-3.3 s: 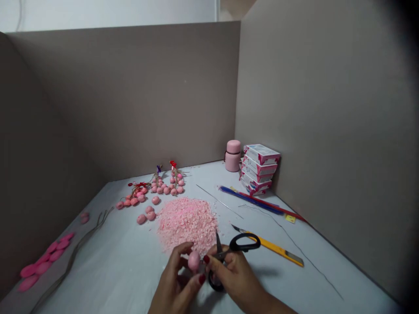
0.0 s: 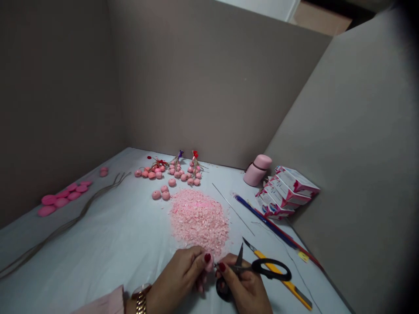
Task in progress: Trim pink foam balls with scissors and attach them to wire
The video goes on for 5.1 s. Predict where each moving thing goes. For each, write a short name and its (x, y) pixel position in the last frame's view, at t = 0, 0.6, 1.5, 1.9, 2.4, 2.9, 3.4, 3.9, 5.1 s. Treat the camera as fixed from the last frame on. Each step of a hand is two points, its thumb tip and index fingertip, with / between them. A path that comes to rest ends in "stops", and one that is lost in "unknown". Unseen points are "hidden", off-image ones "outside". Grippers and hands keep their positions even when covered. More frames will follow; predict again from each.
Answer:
black-handled scissors: (238, 268) (239, 266) (249, 252) (254, 250) (252, 251) (262, 247) (239, 260) (238, 273) (237, 268)
pink foam ball: (209, 263) (209, 261) (222, 243) (227, 238) (225, 240) (234, 235) (211, 258) (207, 264) (209, 266)
left hand: (211, 250)/(211, 276) (214, 268)/(217, 256) (200, 235)/(209, 239) (204, 256)/(212, 255) (204, 285)/(201, 298) (226, 301)/(235, 280) (213, 268)/(220, 256) (208, 249)/(211, 266) (211, 253)/(208, 277)
right hand: (220, 263)/(219, 275) (222, 262)/(221, 274) (233, 248)/(233, 254) (240, 244)/(239, 247) (237, 244)/(237, 248) (247, 241)/(246, 244) (223, 255)/(221, 264) (221, 265)/(218, 280) (219, 265)/(217, 275)

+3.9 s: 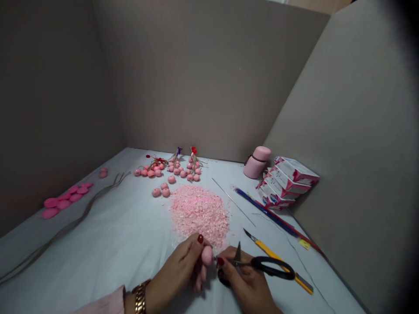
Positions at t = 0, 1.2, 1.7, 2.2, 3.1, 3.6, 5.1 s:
black-handled scissors: (238, 263) (237, 258) (239, 253) (237, 258) (238, 250) (240, 242) (234, 251)
pink foam ball: (207, 256) (209, 257) (210, 251) (208, 260) (205, 253) (205, 275) hidden
left hand: (208, 241)/(212, 257) (210, 245)/(209, 268) (214, 260)/(213, 254) (209, 241)/(210, 271) (208, 238)/(205, 264) (209, 273)/(210, 274) (194, 228)/(198, 232)
right hand: (221, 256)/(218, 270) (219, 256)/(218, 266) (221, 250)/(221, 259) (219, 257)/(217, 268) (222, 250)/(222, 257) (229, 236)/(226, 246) (219, 247)/(218, 257)

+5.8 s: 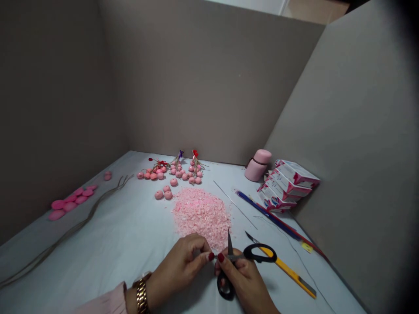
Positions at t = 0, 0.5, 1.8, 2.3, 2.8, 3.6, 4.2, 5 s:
black-handled scissors: (231, 257) (234, 255) (232, 255) (243, 247) (247, 243) (245, 264) (237, 258) (238, 253)
pink foam ball: hidden hidden hidden hidden (212, 258) (210, 249) (208, 255) (210, 246)
left hand: (212, 252)/(210, 264) (212, 251)/(213, 262) (210, 245)/(209, 255) (211, 264)/(211, 267) (220, 272)/(226, 267) (217, 259)/(214, 249) (216, 265)/(210, 260) (210, 253)/(215, 242)
right hand: (218, 253)/(217, 266) (222, 250)/(219, 265) (219, 251)/(216, 268) (229, 240)/(226, 253) (232, 238)/(230, 247) (228, 258)/(228, 275) (224, 252)/(221, 267) (224, 246)/(221, 258)

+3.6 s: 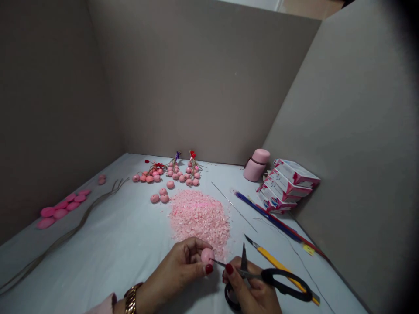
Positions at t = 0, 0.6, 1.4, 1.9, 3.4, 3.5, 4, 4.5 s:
black-handled scissors: (244, 272) (236, 265) (237, 259) (234, 274) (229, 252) (229, 254) (231, 251) (227, 256)
pink foam ball: (207, 256) (206, 263) (208, 252) (206, 264) (203, 245) (202, 250) (205, 247) (202, 252)
left hand: (215, 267)/(211, 256) (213, 273)/(208, 269) (208, 260)/(213, 248) (208, 249)/(206, 281) (207, 247)/(205, 259) (205, 243)/(203, 262) (206, 257)/(209, 243) (204, 242)/(206, 256)
right hand: (226, 266)/(227, 284) (222, 260)/(220, 275) (222, 253)/(219, 265) (218, 270)/(214, 286) (214, 247)/(214, 258) (214, 251)/(212, 263) (216, 246)/(215, 256) (213, 255)/(211, 269)

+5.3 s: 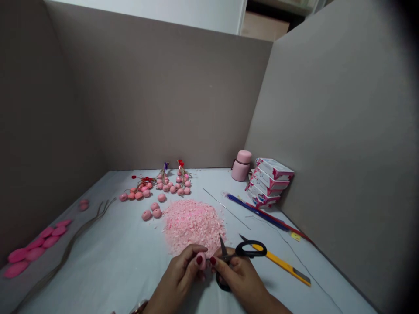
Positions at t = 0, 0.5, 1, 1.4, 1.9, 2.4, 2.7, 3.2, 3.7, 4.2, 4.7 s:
black-handled scissors: (226, 257) (227, 254) (229, 248) (223, 259) (229, 249) (227, 275) (227, 282) (237, 263) (231, 273) (228, 272) (227, 254)
pink foam ball: (201, 260) (200, 257) (190, 259) (183, 256) (175, 253) (180, 253) (181, 254) (194, 251) (196, 258) (201, 261) (202, 256)
left hand: (201, 255)/(209, 255) (206, 258)/(207, 270) (197, 249)/(198, 263) (204, 260)/(208, 271) (190, 244)/(188, 253) (193, 244)/(189, 259) (193, 246)/(193, 243) (194, 240)/(200, 237) (198, 244)/(203, 250) (201, 249)/(204, 253) (202, 264)/(207, 251)
right hand: (212, 257)/(211, 269) (213, 254)/(215, 266) (216, 246)/(215, 260) (209, 258)/(211, 273) (216, 245)/(214, 261) (219, 265)/(215, 268) (218, 271)/(215, 269) (222, 257)/(220, 273) (216, 267)/(216, 285) (213, 270)/(207, 284) (213, 250)/(211, 265)

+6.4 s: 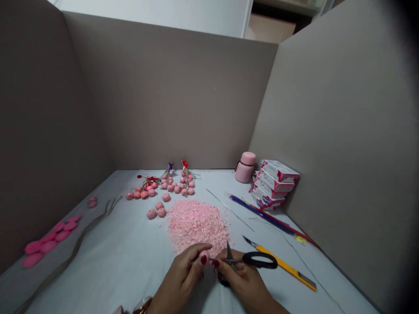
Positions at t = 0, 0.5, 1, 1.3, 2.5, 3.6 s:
black-handled scissors: (230, 261) (231, 255) (229, 256) (228, 257) (240, 257) (229, 264)
pink foam ball: (204, 256) (203, 260) (192, 261) (194, 259) (202, 249) (203, 258)
left hand: (205, 255)/(212, 250) (207, 247)/(205, 270) (210, 259)/(209, 259) (208, 257)/(207, 274) (206, 248)/(208, 244) (207, 251)/(207, 262)
right hand: (215, 259)/(214, 271) (217, 255)/(217, 266) (214, 255)/(216, 270) (214, 256)/(214, 270) (223, 252)/(223, 264) (214, 258)/(213, 271)

